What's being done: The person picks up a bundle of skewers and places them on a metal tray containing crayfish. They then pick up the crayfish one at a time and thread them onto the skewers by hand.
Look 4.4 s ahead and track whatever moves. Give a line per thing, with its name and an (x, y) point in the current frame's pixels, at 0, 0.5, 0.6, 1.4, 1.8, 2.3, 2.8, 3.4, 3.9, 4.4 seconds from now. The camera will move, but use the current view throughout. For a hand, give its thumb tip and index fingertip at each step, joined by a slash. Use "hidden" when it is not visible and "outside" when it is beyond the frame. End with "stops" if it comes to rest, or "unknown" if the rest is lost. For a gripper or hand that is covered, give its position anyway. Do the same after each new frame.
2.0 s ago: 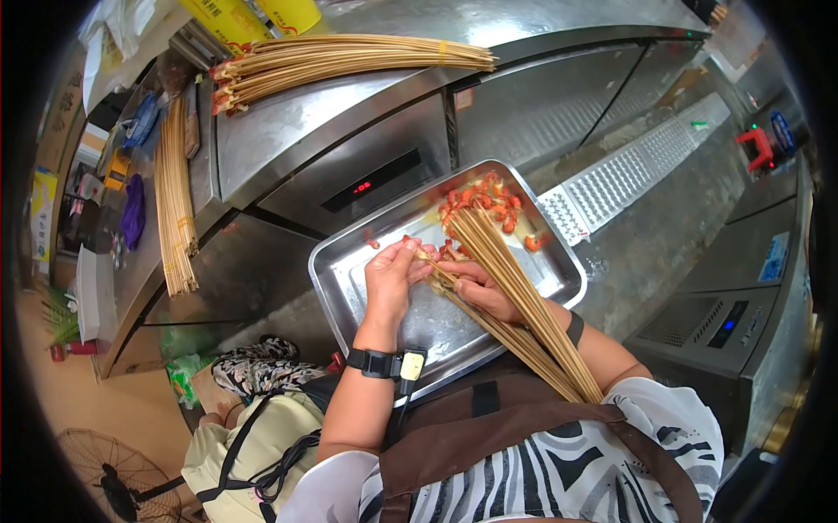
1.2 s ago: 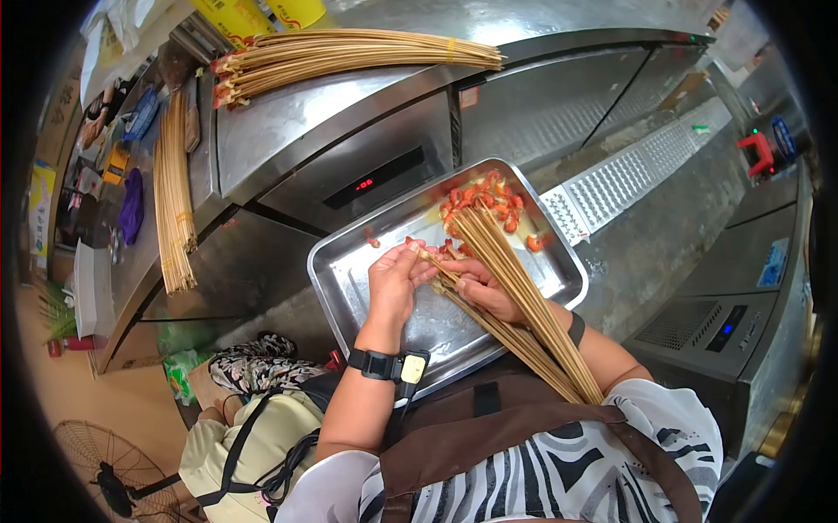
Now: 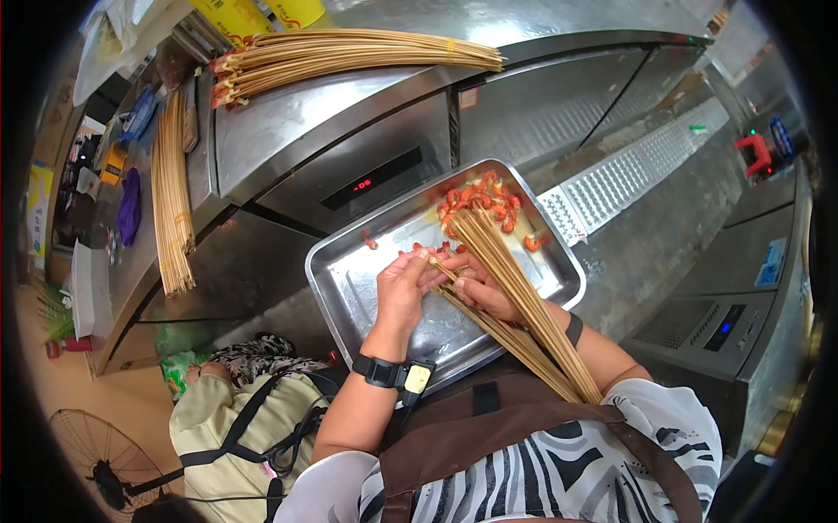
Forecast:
red crayfish tail: (426, 255) (427, 256) (427, 257) (442, 249) (432, 259) hidden hidden hidden hidden hidden
left hand: (422, 251)/(434, 252) (422, 252)/(437, 254) (423, 253)/(437, 255) (442, 257)/(442, 240) (431, 266)/(427, 250) (430, 230)/(430, 224) (444, 219)/(441, 217) (393, 247)/(396, 240) (403, 246)/(403, 236) (408, 244)/(411, 237)
right hand: (458, 283)/(443, 269) (462, 288)/(456, 280) (462, 289)/(457, 282) (454, 304)/(442, 305) (459, 283)/(447, 289) (456, 294)/(439, 269) (458, 289)/(435, 266) stops

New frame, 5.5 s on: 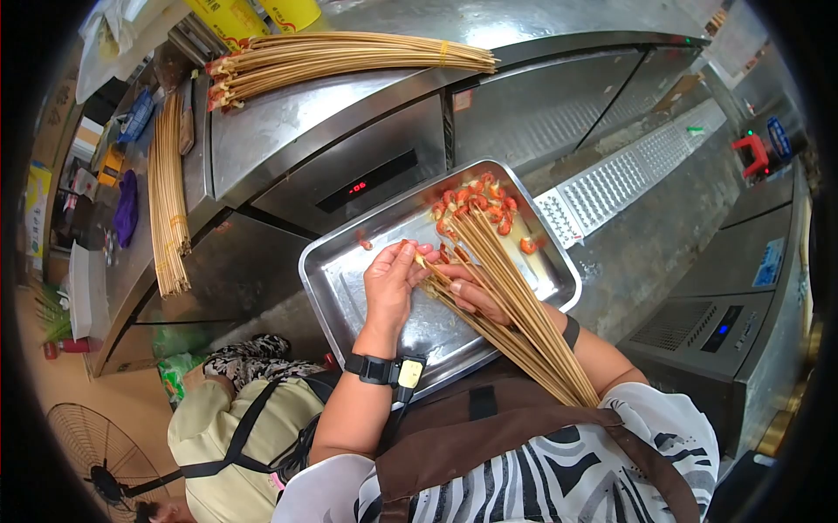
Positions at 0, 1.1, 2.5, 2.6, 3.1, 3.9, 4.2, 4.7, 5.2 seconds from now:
bundle of bamboo skewers: (521, 311) (518, 308) (535, 316) stops
red crayfish tail: (419, 258) (425, 264) (443, 268) (434, 263) hidden hidden hidden hidden hidden
left hand: (407, 246)/(415, 244) (418, 255)/(430, 255) (441, 269)/(432, 245) (427, 263)/(423, 243) (458, 238)/(444, 230) (394, 254)/(402, 249) (408, 261)/(414, 248) (416, 251)/(415, 240) (412, 245)/(413, 238)
right hand: (457, 287)/(434, 273) (454, 288)/(435, 272) (468, 291)/(452, 288) (470, 292)/(452, 286) (470, 297)/(448, 274) (466, 292)/(439, 273) (464, 288)/(443, 264) (461, 294)/(439, 271) (461, 298)/(440, 274)

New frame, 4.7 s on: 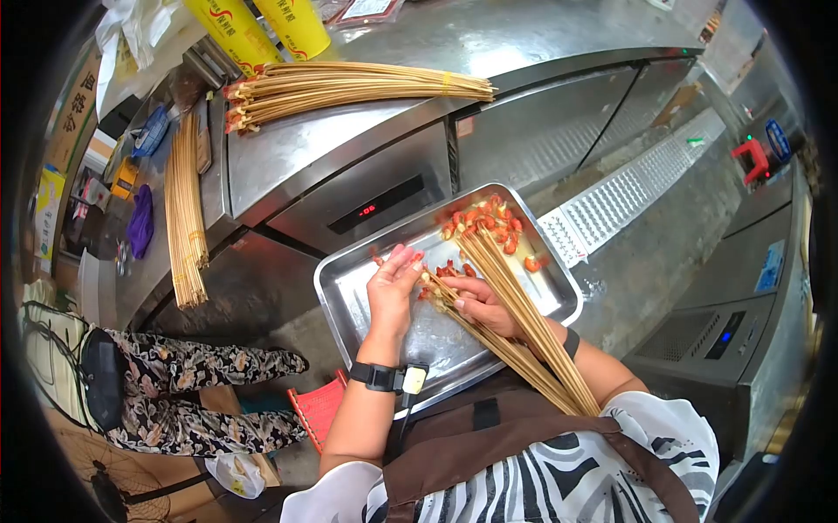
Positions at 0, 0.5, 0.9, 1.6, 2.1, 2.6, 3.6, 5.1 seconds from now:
red crayfish tail: (419, 267) (418, 267) (421, 264) (419, 259) (420, 258) (424, 262) (436, 277) (440, 269)
left hand: (416, 263)/(416, 254) (413, 257)/(414, 252) (411, 255)/(415, 250) (410, 254)/(412, 248) (411, 254)/(412, 249) (413, 255)/(416, 251) (427, 268)/(435, 266) (438, 261)/(435, 254)
right hand: (457, 303)/(437, 281) (458, 306)/(438, 284) (457, 301)/(437, 283) (458, 294)/(437, 278) (458, 293)/(437, 277) (461, 296)/(440, 279) (466, 300)/(444, 286) (469, 297)/(463, 303)

